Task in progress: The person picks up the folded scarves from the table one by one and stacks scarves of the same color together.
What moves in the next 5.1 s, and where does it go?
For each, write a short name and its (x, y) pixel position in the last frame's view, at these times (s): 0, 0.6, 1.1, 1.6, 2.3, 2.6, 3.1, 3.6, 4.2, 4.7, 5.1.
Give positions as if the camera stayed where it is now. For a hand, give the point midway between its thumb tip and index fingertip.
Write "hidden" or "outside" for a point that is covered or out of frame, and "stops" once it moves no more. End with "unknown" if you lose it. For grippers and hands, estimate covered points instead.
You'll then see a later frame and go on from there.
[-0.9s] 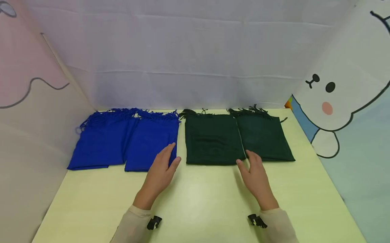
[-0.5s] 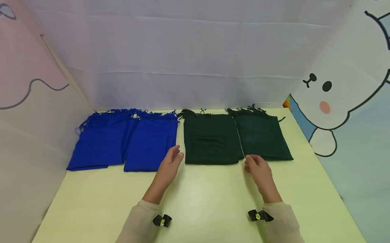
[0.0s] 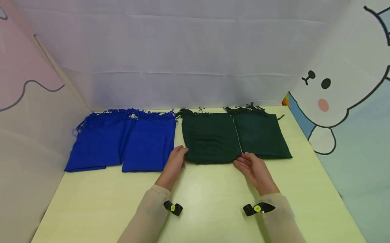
dark green fringed scarf: (210, 138) (211, 137) (210, 137) (210, 136) (210, 137) (210, 138) (210, 143) (210, 149) stops
left hand: (185, 147) (192, 146) (191, 147) (191, 146) (186, 145) (190, 150) (190, 156) (187, 162) (191, 154) (226, 151) (242, 150)
right hand: (244, 154) (245, 159) (237, 163) (234, 156) (233, 148) (232, 152) (234, 158) (235, 164) (254, 162) (281, 163) (289, 165)

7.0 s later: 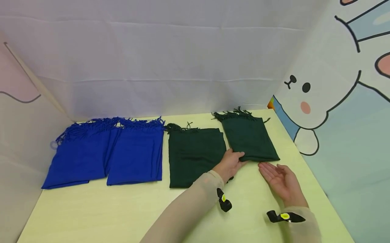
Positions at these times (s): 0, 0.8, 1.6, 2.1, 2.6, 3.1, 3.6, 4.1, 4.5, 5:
dark green fringed scarf: (249, 138) (247, 137) (248, 141) (253, 139) (253, 136) (246, 128) (224, 120) (205, 120) (199, 141) (198, 149)
left hand: (239, 149) (238, 149) (233, 147) (236, 137) (235, 131) (227, 126) (207, 117) (188, 118) (183, 140) (182, 154)
right hand: (272, 163) (269, 143) (265, 150) (267, 142) unknown

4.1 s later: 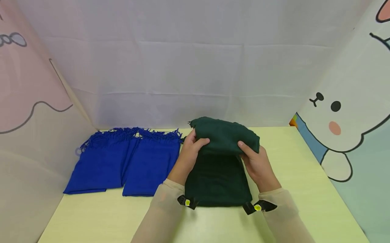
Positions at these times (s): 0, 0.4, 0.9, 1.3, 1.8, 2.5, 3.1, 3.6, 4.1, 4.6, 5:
dark green fringed scarf: (224, 135) (216, 156) (215, 165) (214, 168) stops
left hand: (207, 133) (200, 154) (199, 168) (198, 175) (197, 180) (189, 189) (141, 193) (115, 194) (114, 190) (114, 186) (123, 181)
right hand: (238, 138) (228, 158) (230, 171) (229, 181) (228, 188) (238, 192) (254, 183) (247, 172) (204, 177) (179, 189) (180, 190)

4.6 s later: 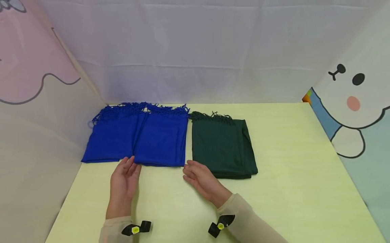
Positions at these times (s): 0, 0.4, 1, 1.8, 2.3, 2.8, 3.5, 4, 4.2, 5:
blue fringed scarf: (162, 138) (162, 138) (163, 137) (163, 135) (163, 136) (163, 138) (164, 143) (164, 149) stops
left hand: (126, 160) (134, 155) (144, 152) (142, 152) (142, 155) (142, 155) (140, 163) (140, 172) (138, 173) (83, 161)
right hand: (187, 164) (187, 164) (186, 166) (182, 165) (181, 158) (177, 156) (178, 164) (178, 170) (179, 173) (189, 168)

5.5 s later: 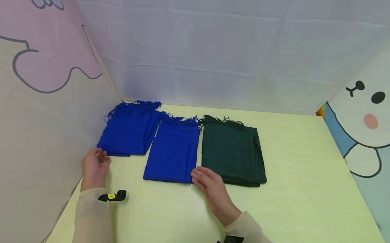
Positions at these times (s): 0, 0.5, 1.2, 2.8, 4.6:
left hand: (99, 148) (100, 143) (99, 140) (109, 136) (104, 143)
right hand: (196, 170) (179, 168) (143, 158) (142, 156) (139, 144)

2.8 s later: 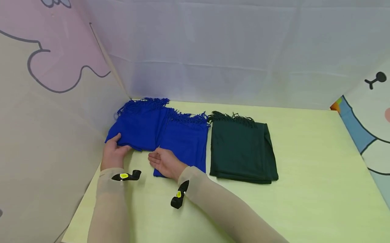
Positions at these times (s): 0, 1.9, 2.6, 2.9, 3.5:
blue fringed scarf: (138, 128) (136, 133) (131, 131) (129, 127) hidden
left hand: (119, 134) (115, 141) unknown
right hand: (151, 153) (149, 142) (151, 128) (153, 123) unknown

